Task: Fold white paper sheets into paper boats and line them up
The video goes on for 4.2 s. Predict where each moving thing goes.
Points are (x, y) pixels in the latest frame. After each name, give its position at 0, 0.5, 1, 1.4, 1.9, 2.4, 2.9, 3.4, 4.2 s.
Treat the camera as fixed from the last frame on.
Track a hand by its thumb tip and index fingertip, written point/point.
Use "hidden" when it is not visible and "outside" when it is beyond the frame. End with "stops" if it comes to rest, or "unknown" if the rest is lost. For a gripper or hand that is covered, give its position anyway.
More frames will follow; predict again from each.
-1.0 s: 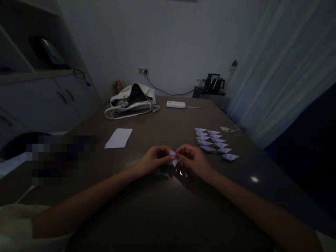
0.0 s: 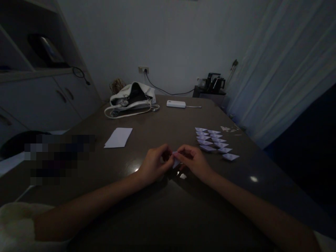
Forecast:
left hand: (175, 157)/(172, 159) (176, 161)/(174, 163) (176, 155)/(176, 155) (177, 154)/(176, 157) (173, 151)/(170, 153) (175, 153)/(171, 150) (176, 156)/(175, 148) (172, 152)/(171, 155) (173, 151)/(171, 153)
right hand: (174, 154)/(176, 156) (176, 159)/(179, 159) (176, 155)/(178, 156) (177, 152)/(178, 154) (175, 154)/(174, 156) (175, 154)/(179, 157) (175, 155)/(180, 151) (174, 156)/(174, 165) (173, 158)/(178, 162)

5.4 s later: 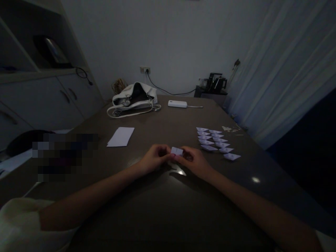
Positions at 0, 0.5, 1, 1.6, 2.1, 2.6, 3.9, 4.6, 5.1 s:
folded white paper: (177, 153) (177, 158) (177, 168) (177, 168) (177, 166) stops
left hand: (177, 156)/(172, 158) (174, 159)/(175, 158) (174, 171)/(176, 171) (174, 171)/(174, 170) (172, 166)/(172, 166) (172, 161)/(169, 163) (172, 162)/(175, 161) (171, 162)/(174, 161) (170, 163)/(174, 161)
right hand: (175, 157)/(174, 155) (178, 157)/(178, 159) (183, 171)/(180, 172) (183, 170)/(182, 171) (183, 167)/(182, 168) (181, 162)/(182, 164) (182, 162)/(179, 163) (192, 161)/(183, 166) (192, 164)/(182, 169)

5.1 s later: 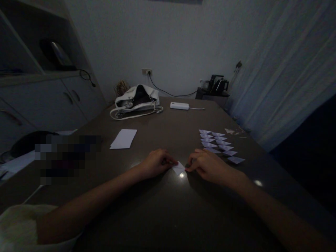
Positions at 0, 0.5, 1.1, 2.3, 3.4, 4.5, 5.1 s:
left hand: (173, 165)/(178, 164) (177, 167)/(175, 163) (179, 165)/(178, 161) (176, 174)/(175, 174) (176, 170)/(172, 169) (176, 166)/(175, 166) (176, 157)/(178, 159)
right hand: (195, 167)/(185, 172) (194, 165)/(187, 168) (184, 163)/(185, 164) (184, 173)/(183, 173) (182, 167)/(186, 170) (182, 170)/(181, 165) (179, 167)/(178, 162)

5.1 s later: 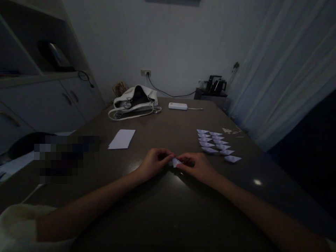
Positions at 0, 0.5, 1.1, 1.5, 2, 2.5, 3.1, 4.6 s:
folded white paper: (176, 162) (177, 161) (177, 162) (177, 163) (176, 165) (174, 165) (172, 169) (179, 154)
left hand: (174, 156)/(176, 158) (174, 159)/(174, 159) (177, 161)/(177, 162) (177, 160)/(175, 163) (174, 160)/(173, 169) (179, 159)/(176, 165) (179, 160)/(175, 163) (176, 155)/(173, 161)
right hand: (177, 166)/(175, 162) (180, 159)/(178, 160) (178, 161)/(177, 161) (179, 158)/(177, 160) (177, 161)/(176, 164) (175, 168)/(180, 174) (174, 171)/(178, 177) (182, 154)/(184, 161)

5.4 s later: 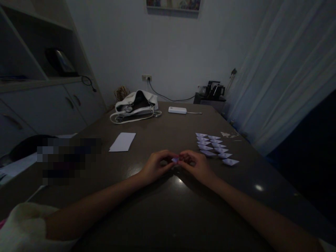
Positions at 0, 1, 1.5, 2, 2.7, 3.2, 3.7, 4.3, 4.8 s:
folded white paper: (175, 160) (176, 161) (177, 163) (177, 163) (176, 164) (176, 166) (176, 167) stops
left hand: (176, 164)/(179, 158) (176, 163)/(180, 162) (177, 169)/(182, 165) (178, 169)/(181, 166) (178, 168)/(179, 163) (178, 167)/(178, 164) (177, 166)/(177, 164) stops
right hand: (178, 162)/(178, 155) (176, 164)/(176, 163) (176, 166)/(178, 164) (176, 167)/(178, 165) (177, 167)/(178, 166) (177, 166)/(177, 165) (178, 166)/(177, 165) (178, 168)/(177, 168) (179, 170)/(177, 170)

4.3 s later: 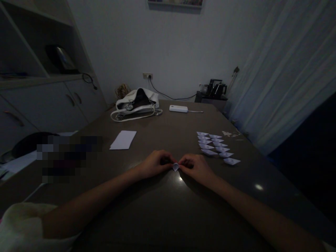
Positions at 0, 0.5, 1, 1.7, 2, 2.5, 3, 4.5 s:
left hand: (175, 166)/(177, 164) (173, 167)/(177, 165) (172, 167)/(178, 166) (172, 168)/(178, 167) (163, 164)/(178, 167) (164, 166)/(179, 170) (168, 168)/(180, 171) (169, 172)/(172, 175)
right hand: (179, 166)/(178, 167) (179, 168)/(178, 168) (179, 168)/(177, 169) (180, 168)/(177, 169) (180, 169)/(177, 169) (180, 168)/(175, 170) (183, 169)/(176, 171) (181, 174)/(177, 174)

